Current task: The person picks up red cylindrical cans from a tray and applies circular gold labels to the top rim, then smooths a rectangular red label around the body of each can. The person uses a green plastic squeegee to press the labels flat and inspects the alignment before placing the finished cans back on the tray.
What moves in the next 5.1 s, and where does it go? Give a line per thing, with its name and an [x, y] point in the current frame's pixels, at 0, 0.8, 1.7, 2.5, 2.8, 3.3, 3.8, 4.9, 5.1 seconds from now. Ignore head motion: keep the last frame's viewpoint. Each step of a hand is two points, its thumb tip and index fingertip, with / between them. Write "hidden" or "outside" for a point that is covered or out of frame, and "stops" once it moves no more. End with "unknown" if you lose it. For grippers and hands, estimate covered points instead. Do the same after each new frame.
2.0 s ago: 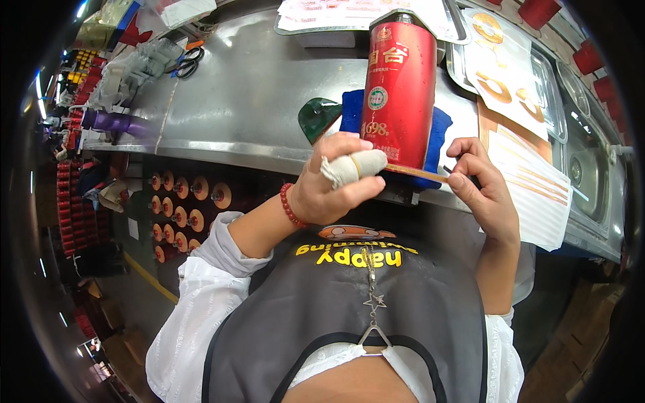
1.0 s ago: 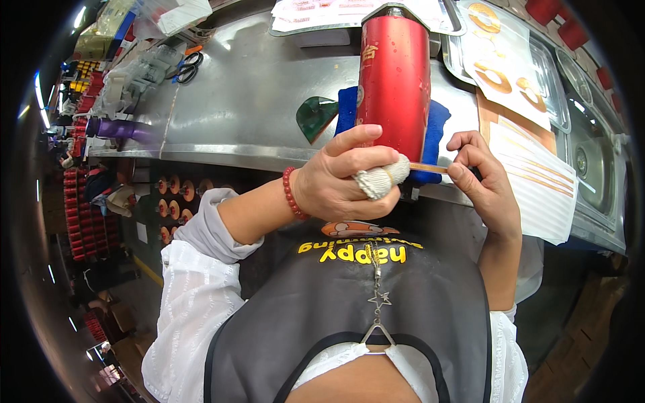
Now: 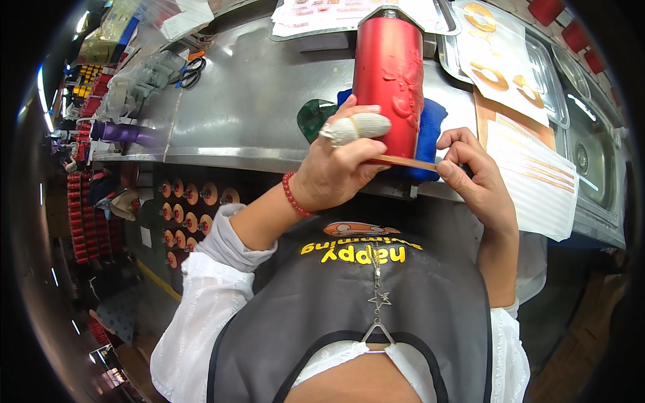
red bottle: [388, 86] [391, 87] [391, 89] [389, 88] [390, 89] [393, 81] [389, 86] [297, 118] [223, 214]
thin gold strip label: [405, 162] [400, 160] [393, 158] [398, 158] [400, 158] [387, 156] [379, 158] [351, 190] [294, 211]
left hand: [387, 162]/[383, 150] [371, 163]/[370, 151] [362, 152]/[343, 97] [379, 175]/[400, 164] [363, 177]/[378, 163] [395, 161]/[385, 99] [378, 166]/[354, 107] [233, 98]/[257, 99] [137, 221]/[146, 211]
right hand: [438, 167]/[451, 176] [430, 167]/[444, 175] [422, 166]/[436, 168] [412, 171]/[427, 171] [412, 171]/[426, 167] [417, 145]/[418, 130] [423, 156]/[424, 141] unknown

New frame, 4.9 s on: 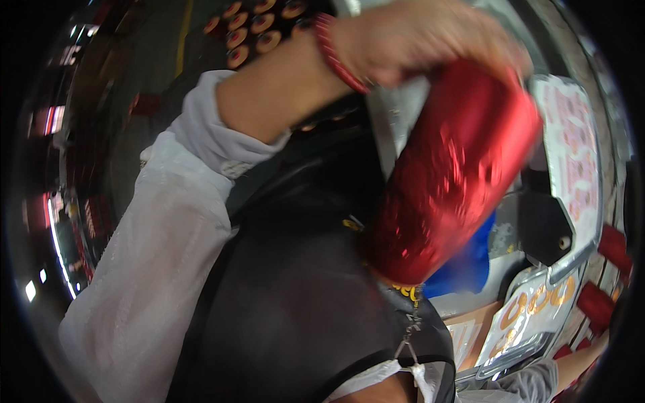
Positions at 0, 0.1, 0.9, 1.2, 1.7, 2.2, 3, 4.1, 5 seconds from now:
red bottle: [453, 171] [296, 107] [196, 63] [196, 52] stops
thin gold strip label: [393, 281] [339, 195] hidden hidden hidden hidden hidden hidden hidden
left hand: [463, 81]/[463, 105] [204, 4]/[227, 4] [184, 55]/[181, 60] [183, 47]/[182, 53] [203, 32]/[199, 28] [206, 25]/[206, 27] [226, 12]/[225, 14] [222, 30]/[221, 27] [241, 90]/[235, 85]

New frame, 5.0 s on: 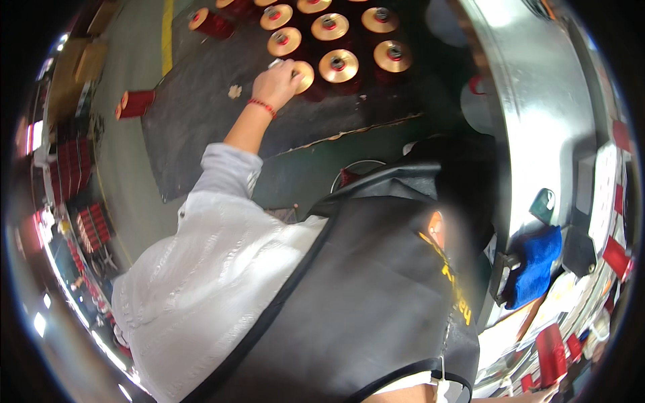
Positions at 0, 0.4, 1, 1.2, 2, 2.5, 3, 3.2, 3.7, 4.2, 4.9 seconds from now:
green plastic squeegee: [543, 206] [543, 206] [534, 189] [565, 152] [558, 139] stops
red bottle: hidden [574, 324] [581, 127] [584, 155] [578, 223] [581, 214] [599, 233] [603, 242] [591, 242] [594, 244] [596, 229]
gold ring label: hidden hidden hidden hidden [570, 275] [554, 294] [554, 296] [559, 297] [605, 285] [597, 246] [593, 237]
left hand: [299, 76]/[289, 69] [531, 149]/[552, 117] [583, 145]/[577, 56] [578, 190]/[581, 82] [564, 258]/[601, 164] [595, 208]/[605, 180] [593, 247]/[608, 191] [590, 267]/[614, 217] [585, 248]/[602, 232] [601, 231]/[609, 219] [592, 232]/[610, 200]

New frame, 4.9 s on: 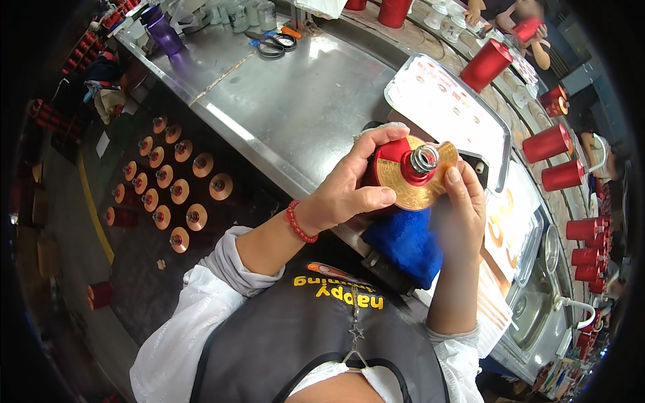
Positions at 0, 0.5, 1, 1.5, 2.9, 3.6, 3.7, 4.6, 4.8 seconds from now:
red bottle: [403, 175] [399, 172] [404, 167] [404, 164] [393, 160] [394, 137] [397, 135] [403, 138] [402, 141]
gold ring label: [415, 181] [413, 178] [411, 172] [412, 169] [409, 163] [405, 139] [405, 144] [410, 148] [407, 149]
left hand: [390, 188]/[404, 130] [384, 176]/[397, 126] [391, 178]/[397, 124] [391, 175]/[399, 122] [384, 143]/[396, 121] [395, 182]/[406, 171] [396, 180]/[403, 166] [399, 166]/[387, 128] [399, 156]/[382, 115]
right hand: [452, 167]/[432, 150] [450, 163]/[432, 147] [426, 177]/[428, 156] [427, 170]/[425, 153] [414, 168]/[422, 148] [410, 147]/[421, 138] [418, 149]/[425, 141] [424, 156]/[430, 141] [419, 152]/[427, 147]

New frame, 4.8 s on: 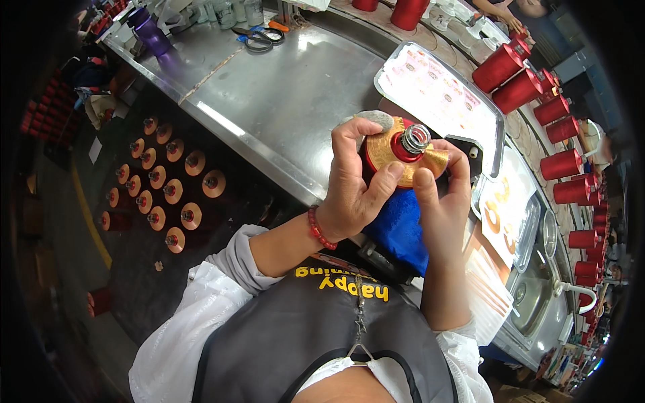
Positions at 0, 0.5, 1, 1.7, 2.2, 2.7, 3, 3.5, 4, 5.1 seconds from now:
red bottle: [400, 153] [404, 157] [401, 148] [396, 149] [393, 145] [395, 147] [393, 147] [392, 149] [404, 161] [393, 185]
gold ring label: [405, 161] [411, 162] [407, 144] [402, 153] [396, 150] [397, 152] [396, 151] [395, 150] [404, 161] [393, 186]
left hand: [396, 169]/[377, 122] [397, 175]/[378, 131] [402, 202]/[400, 184] [388, 160]/[373, 113] [386, 169]/[371, 125] [386, 169]/[372, 128] [386, 169]/[365, 124] [386, 168]/[370, 118] [388, 168]/[392, 117] [387, 204]/[385, 138]
right hand: [419, 165]/[428, 157] [426, 167]/[435, 144] [419, 168]/[429, 143] [425, 150]/[430, 153] [416, 152]/[425, 155] [421, 151]/[427, 152] [436, 142]/[422, 146] [416, 148]/[422, 153] [442, 153]/[437, 151] [406, 213]/[427, 175]

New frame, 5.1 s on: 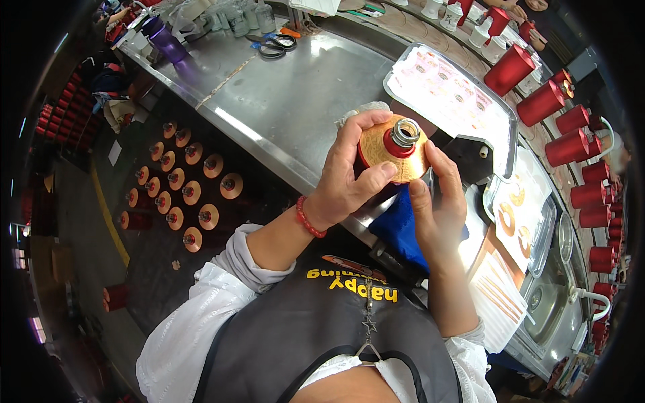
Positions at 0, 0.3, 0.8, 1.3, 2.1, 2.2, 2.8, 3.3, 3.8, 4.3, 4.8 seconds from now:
green plastic squeegee: hidden hidden hidden [459, 171] [445, 156] [437, 139] [443, 120] [424, 116] [433, 105] [417, 101] [420, 98]
gold ring label: [394, 152] [392, 151] [392, 150] [395, 139] [390, 150] [389, 148] [399, 152] [398, 151] [394, 145] [395, 145] [389, 143]
left hand: [390, 169]/[385, 114] [367, 147]/[383, 111] [374, 140]/[394, 118] [396, 198]/[406, 171] [394, 196]/[369, 106] [391, 196]/[365, 104] [397, 190]/[389, 115] [389, 179]/[395, 113] [395, 177]/[391, 113] [380, 166]/[387, 113] [394, 171]/[382, 116]
right hand: [409, 178]/[425, 144] [415, 171]/[430, 136] [396, 170]/[412, 132] [450, 169]/[466, 159] [444, 136]/[446, 133] [436, 126]/[442, 119] [439, 106]/[445, 96] [422, 110]/[422, 91] [424, 96]/[434, 84] [414, 97]/[417, 87] [416, 91]/[418, 79]

